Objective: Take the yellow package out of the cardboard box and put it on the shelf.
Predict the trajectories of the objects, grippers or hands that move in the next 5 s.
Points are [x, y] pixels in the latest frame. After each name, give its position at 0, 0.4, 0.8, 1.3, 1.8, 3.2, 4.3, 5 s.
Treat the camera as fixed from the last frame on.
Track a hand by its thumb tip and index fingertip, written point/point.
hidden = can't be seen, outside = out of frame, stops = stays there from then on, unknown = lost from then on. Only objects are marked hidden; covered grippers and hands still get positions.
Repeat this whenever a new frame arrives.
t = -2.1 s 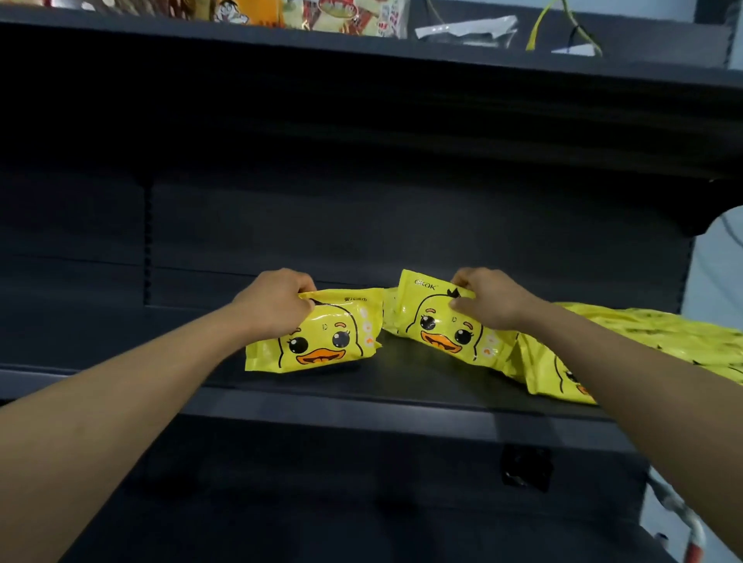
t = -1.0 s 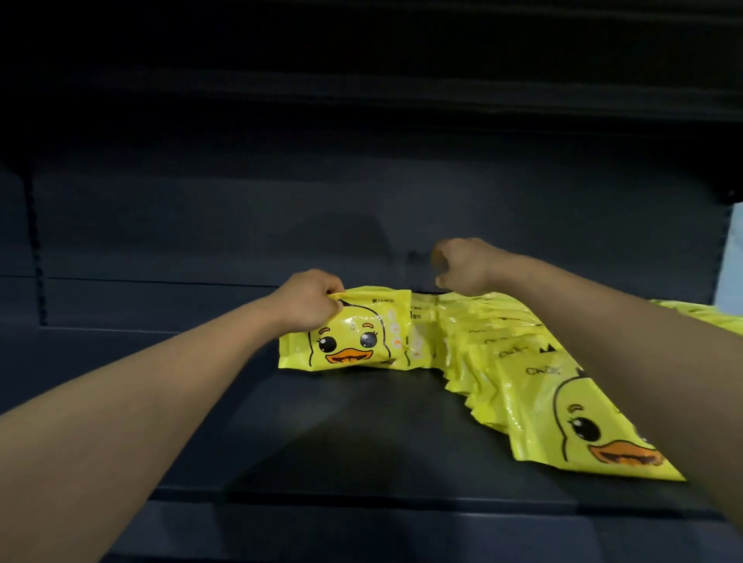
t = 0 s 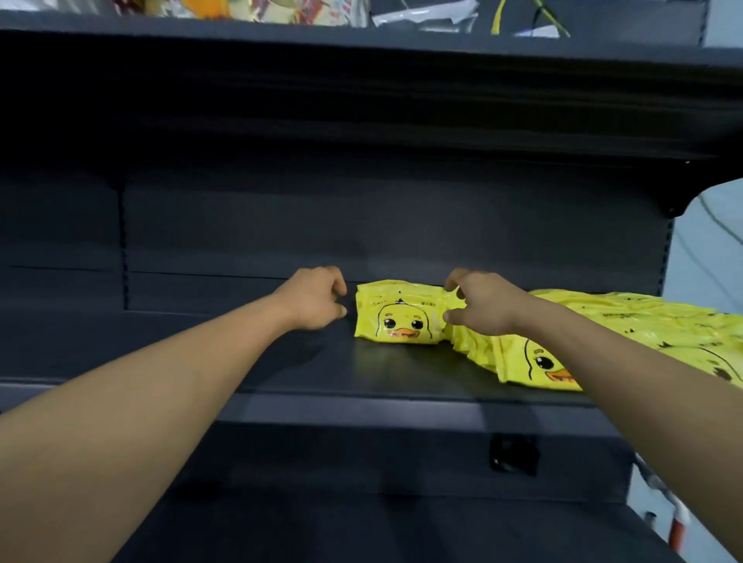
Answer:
left hand: [344, 308]/[343, 292] [291, 408]/[294, 379] outside outside outside outside outside outside
right hand: [438, 311]/[444, 281] [369, 416]/[384, 365] outside outside outside outside outside outside

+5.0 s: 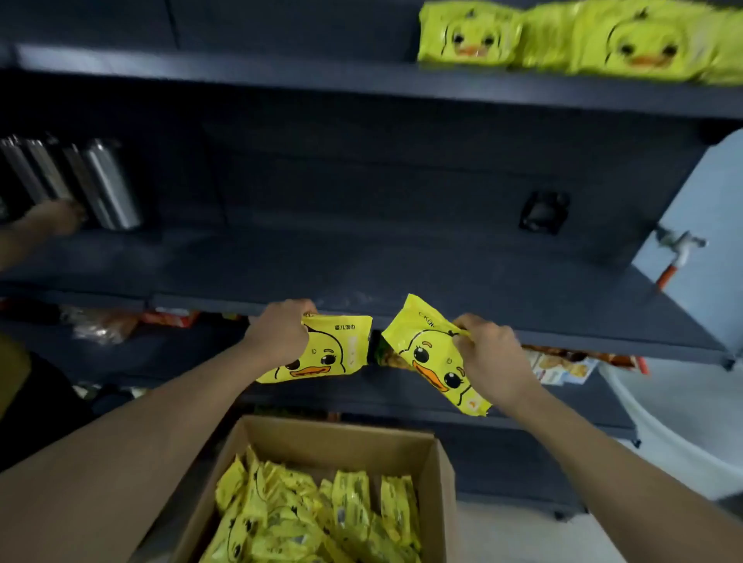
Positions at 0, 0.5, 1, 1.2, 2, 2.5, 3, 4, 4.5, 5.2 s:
yellow duck wipes pack: [437, 355] [510, 159] [549, 15] outside [501, 34] hidden hidden hidden hidden hidden
yellow duck wipes pack: [319, 348] [349, 151] [378, 8] outside [439, 0] [482, 31] [478, 25] [478, 25] hidden hidden
left hand: [297, 322]/[318, 318] [324, 111]/[354, 113] outside outside outside outside outside [325, 312]/[328, 310] [304, 458]/[304, 453] [303, 485]/[304, 483]
right hand: [457, 333]/[451, 327] [545, 110]/[526, 120] outside outside outside outside outside [395, 324]/[399, 304] [393, 458]/[398, 443] [358, 508]/[365, 497]

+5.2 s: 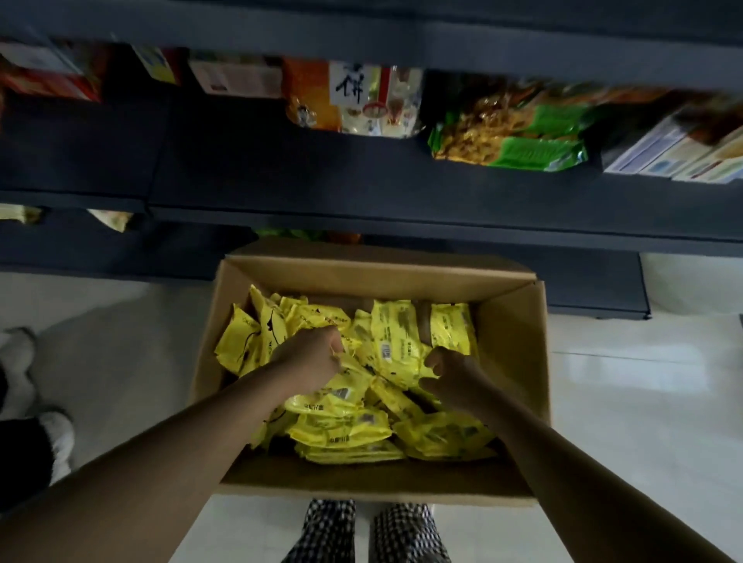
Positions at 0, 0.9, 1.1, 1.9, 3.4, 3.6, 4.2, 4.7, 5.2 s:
yellow duck wipes pack: [395, 333] [392, 324] [392, 326] [416, 341] [452, 342] [492, 332] hidden hidden hidden
yellow duck wipes pack: [333, 392] [333, 392] [328, 388] [335, 392] [327, 357] [336, 344] hidden hidden hidden
left hand: [340, 356]/[340, 350] [318, 349]/[325, 339] [315, 372]/[323, 363] [310, 401]/[321, 387] [326, 340]/[303, 314] [324, 332]/[297, 295] unknown
right hand: [419, 378]/[425, 359] [387, 352]/[399, 329] [400, 346]/[401, 340] [425, 340]/[441, 337] [467, 330]/[469, 311] [509, 318]/[511, 291] unknown

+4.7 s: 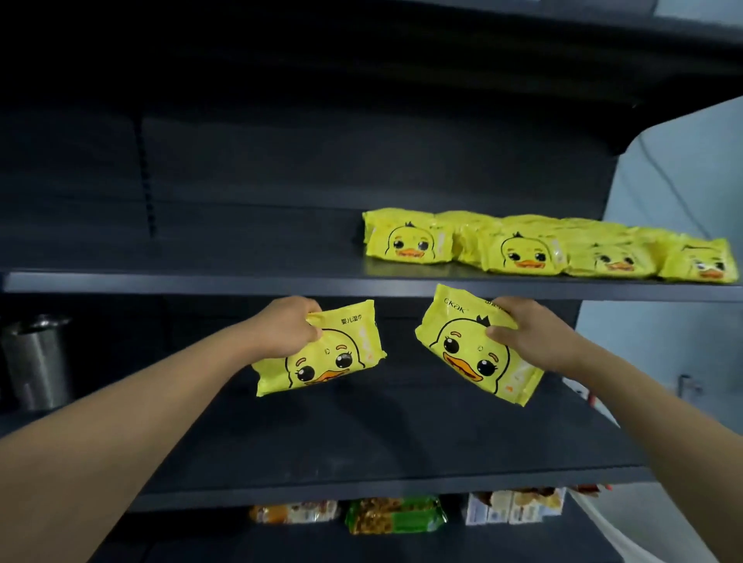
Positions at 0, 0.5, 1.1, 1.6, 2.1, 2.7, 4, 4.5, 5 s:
yellow duck wipes pack: [478, 345] [454, 238] [435, 242] hidden hidden hidden hidden hidden hidden
yellow duck wipes pack: [322, 351] [348, 252] [386, 236] [430, 246] stops
left hand: [321, 329]/[325, 327] [351, 233]/[354, 233] [386, 222]/[390, 223] [435, 230]/[434, 219] [401, 232]/[399, 212] [325, 390]/[330, 370] outside outside outside
right hand: [484, 325]/[478, 318] [455, 219]/[452, 217] [425, 228]/[425, 209] [485, 206]/[483, 193] [464, 221]/[466, 198] [381, 404]/[383, 369] outside outside outside

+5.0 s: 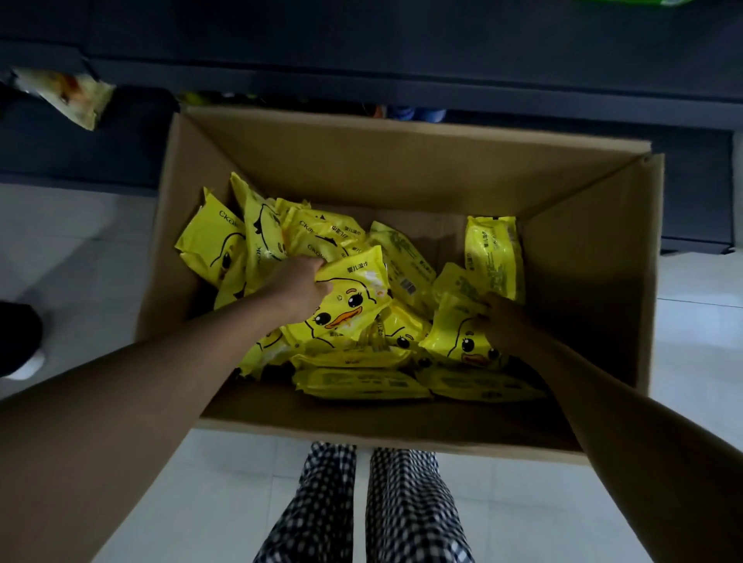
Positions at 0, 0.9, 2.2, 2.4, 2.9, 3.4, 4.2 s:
yellow duck wipes pack: [339, 302] outside hidden hidden hidden hidden hidden
left hand: [332, 279]/[320, 257] outside unknown

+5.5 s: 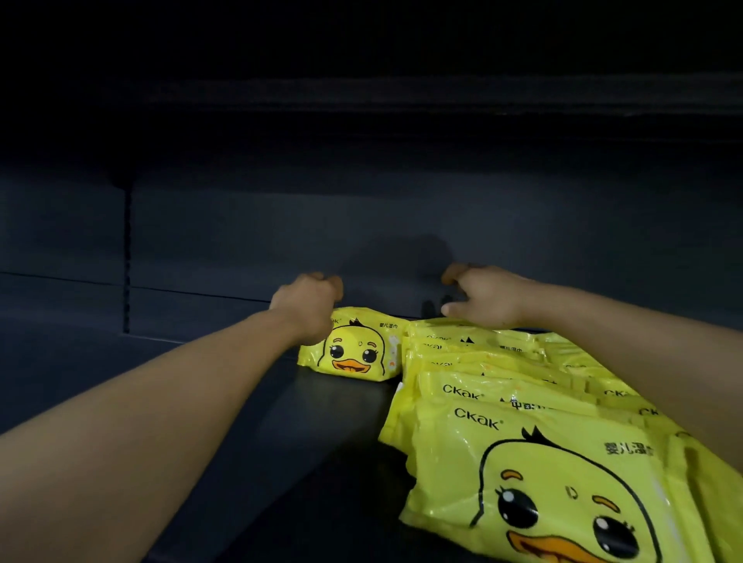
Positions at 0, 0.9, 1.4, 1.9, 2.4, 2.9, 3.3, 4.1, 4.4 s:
left hand: [323, 315]/[336, 294] outside unknown
right hand: [438, 303]/[442, 275] outside unknown

